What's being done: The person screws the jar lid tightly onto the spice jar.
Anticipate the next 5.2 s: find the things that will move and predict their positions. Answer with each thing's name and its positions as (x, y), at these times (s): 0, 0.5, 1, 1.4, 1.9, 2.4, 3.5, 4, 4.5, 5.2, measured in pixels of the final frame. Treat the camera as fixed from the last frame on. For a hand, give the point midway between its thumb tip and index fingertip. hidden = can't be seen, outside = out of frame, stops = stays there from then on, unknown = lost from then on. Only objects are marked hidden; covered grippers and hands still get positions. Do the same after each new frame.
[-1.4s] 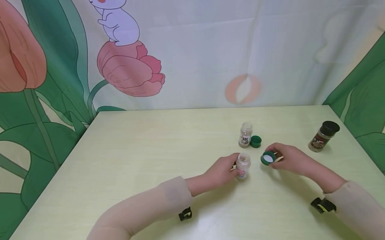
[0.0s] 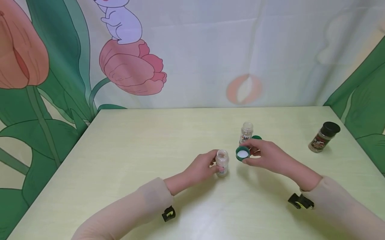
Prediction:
green jar lid: (242, 153) (235, 153) (233, 153) (233, 152) (233, 151) (229, 149) (221, 150) stops
right hand: (231, 152) (225, 152) (223, 152) (223, 151) (221, 151) (218, 150) (212, 152) stops

